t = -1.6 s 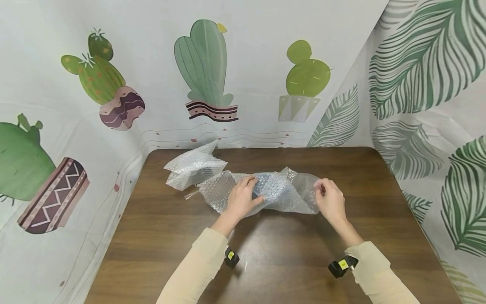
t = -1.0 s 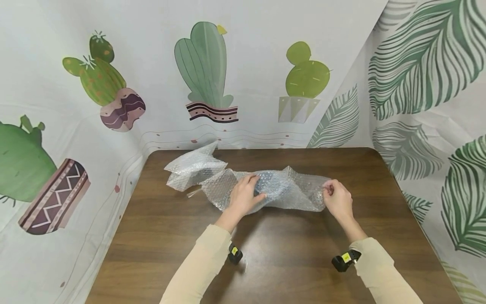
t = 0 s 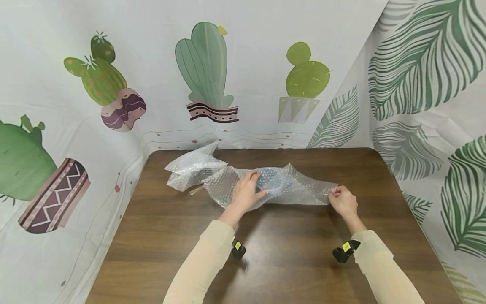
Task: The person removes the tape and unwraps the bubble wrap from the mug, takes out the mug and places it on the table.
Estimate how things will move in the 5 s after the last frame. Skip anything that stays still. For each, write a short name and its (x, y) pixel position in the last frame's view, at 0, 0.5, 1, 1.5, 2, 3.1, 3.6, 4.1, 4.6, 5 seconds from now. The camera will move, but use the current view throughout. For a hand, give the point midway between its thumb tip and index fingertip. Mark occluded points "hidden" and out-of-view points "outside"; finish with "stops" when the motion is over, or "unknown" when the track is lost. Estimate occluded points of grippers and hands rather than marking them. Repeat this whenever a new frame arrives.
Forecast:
right hand: (336, 194) (337, 198) (338, 197) (339, 193) (335, 185) (310, 175) (299, 179) (291, 180) stops

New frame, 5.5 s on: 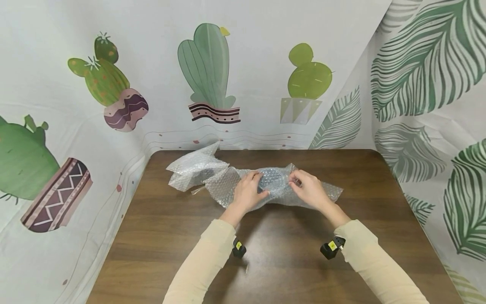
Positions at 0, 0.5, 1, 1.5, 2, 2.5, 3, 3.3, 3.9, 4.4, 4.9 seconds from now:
large bubble wrap sheet: (272, 188) (272, 189) (272, 190) (273, 191) (273, 193) (273, 197) (273, 200) (273, 201) (273, 203) stops
right hand: (293, 183) (294, 184) (296, 188) (298, 193) (297, 205) (296, 217) (295, 230) (294, 235) (296, 244) (295, 251) (293, 238)

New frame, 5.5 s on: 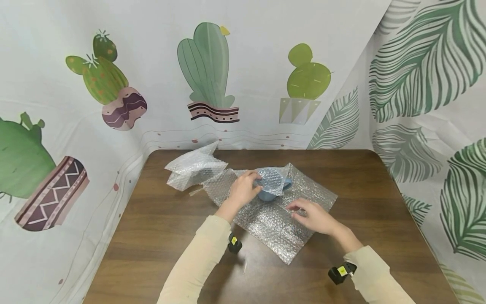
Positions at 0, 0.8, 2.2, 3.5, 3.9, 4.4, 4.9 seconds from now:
right hand: (292, 213) (295, 195) (293, 183) (288, 182) stops

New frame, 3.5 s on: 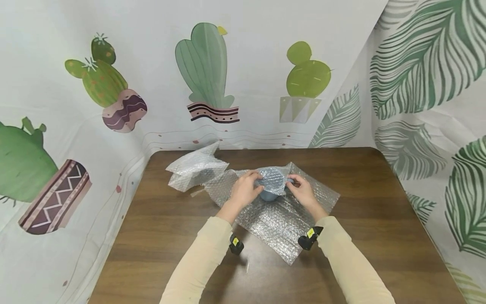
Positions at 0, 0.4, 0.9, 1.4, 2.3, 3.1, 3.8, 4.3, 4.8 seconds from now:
left hand: (265, 183) (265, 183) (265, 184) (262, 184) (259, 172) (252, 162) (252, 161) (249, 163) (246, 168)

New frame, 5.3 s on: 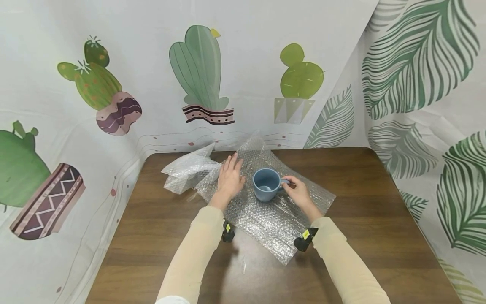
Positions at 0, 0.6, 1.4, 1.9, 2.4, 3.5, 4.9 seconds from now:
blue mug: (267, 184) (267, 184) (266, 184) (266, 184) (266, 184) (266, 184) (287, 181)
left hand: (244, 168) (246, 169) (253, 182) (257, 186) (261, 185) (263, 184) (286, 182)
right hand: (284, 182) (284, 182) (284, 182) (284, 182) (283, 182) (283, 182) (305, 179)

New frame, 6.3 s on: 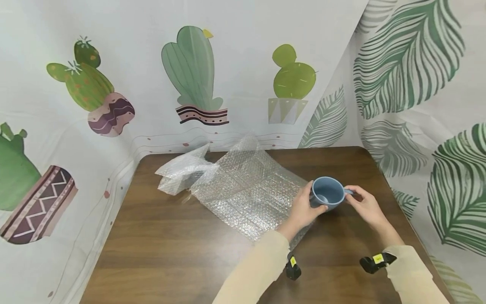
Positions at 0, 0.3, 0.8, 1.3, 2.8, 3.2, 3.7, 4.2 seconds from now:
blue mug: (327, 193) (337, 196) (347, 202) (350, 206) (352, 207) (348, 209) stops
left hand: (322, 194) (333, 197) (342, 203) (344, 207) (345, 206) (342, 205) (324, 202) (302, 205)
right hand: (347, 193) (358, 197) (367, 203) (369, 208) (375, 203) (372, 196) (356, 188) (330, 187)

